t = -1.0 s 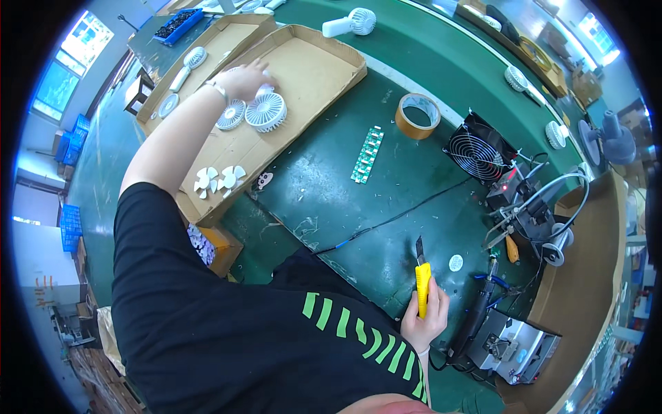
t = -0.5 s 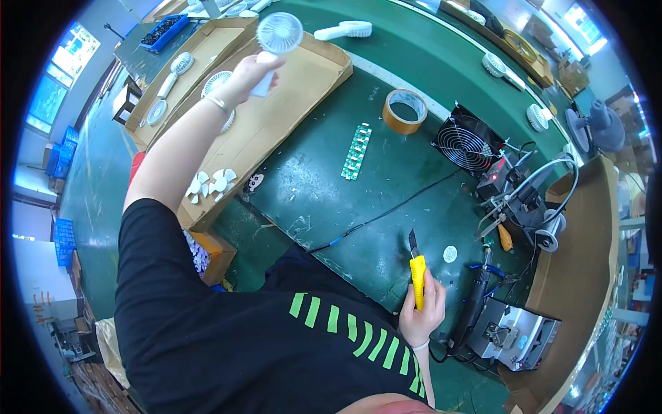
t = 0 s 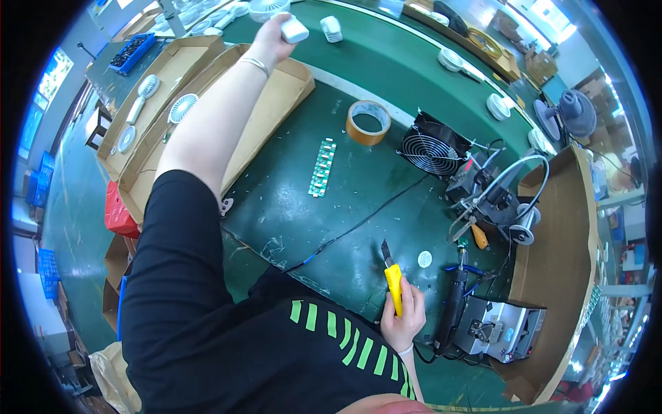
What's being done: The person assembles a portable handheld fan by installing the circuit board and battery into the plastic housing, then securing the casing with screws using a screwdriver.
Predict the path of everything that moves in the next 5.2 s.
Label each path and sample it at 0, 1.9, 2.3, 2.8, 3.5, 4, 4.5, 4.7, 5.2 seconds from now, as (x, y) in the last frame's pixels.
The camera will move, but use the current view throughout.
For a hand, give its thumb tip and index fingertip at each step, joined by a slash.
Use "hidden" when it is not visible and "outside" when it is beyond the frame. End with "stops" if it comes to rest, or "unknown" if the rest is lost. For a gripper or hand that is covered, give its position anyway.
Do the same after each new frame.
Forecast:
white handheld fan: (277, 16) (366, 239) (368, 264) (379, 272) (386, 279) (381, 275) (379, 276) (380, 268) (383, 255)
yellow utility knife: (393, 282) hidden (390, 215) stops
black electric screwdriver: (452, 308) (473, 323) (464, 345) (431, 360) (437, 354) (449, 368) (450, 368) (465, 363) (459, 312)
left hand: (288, 15)/(290, 17) (357, 277)/(381, 257) (376, 288)/(384, 287) (380, 299)/(388, 297) (383, 306)/(391, 301) (385, 308)/(392, 301) (383, 309)/(390, 299) (382, 301)/(392, 291) (375, 262)/(393, 265)
right hand: (394, 295)/(405, 278) (497, 383)/(498, 353) (477, 358)/(443, 321) (416, 369)/(449, 355) (444, 390)/(449, 346) outside/(475, 362) (435, 372)/(452, 360) (451, 361)/(475, 347) (458, 323)/(459, 308)

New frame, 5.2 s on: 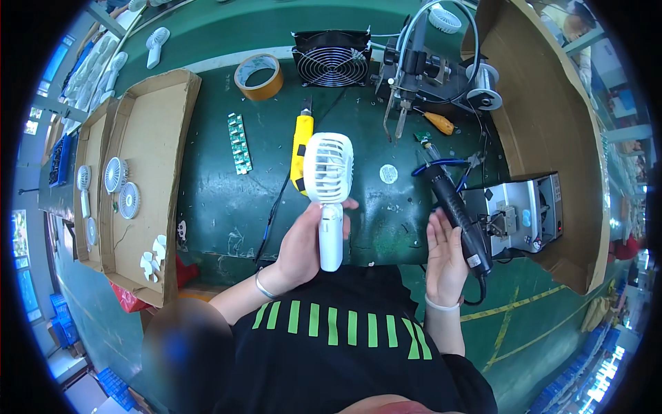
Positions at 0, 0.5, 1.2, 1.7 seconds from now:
white handheld fan: (330, 195) (346, 201) (331, 212) (322, 204)
left hand: (324, 207)/(349, 198) (344, 225)/(347, 193) (339, 223)/(342, 204) (324, 208)/(333, 197)
right hand: (461, 228)/(455, 210) (351, 238)/(372, 203) (359, 244)/(367, 216) (354, 241)/(343, 235)

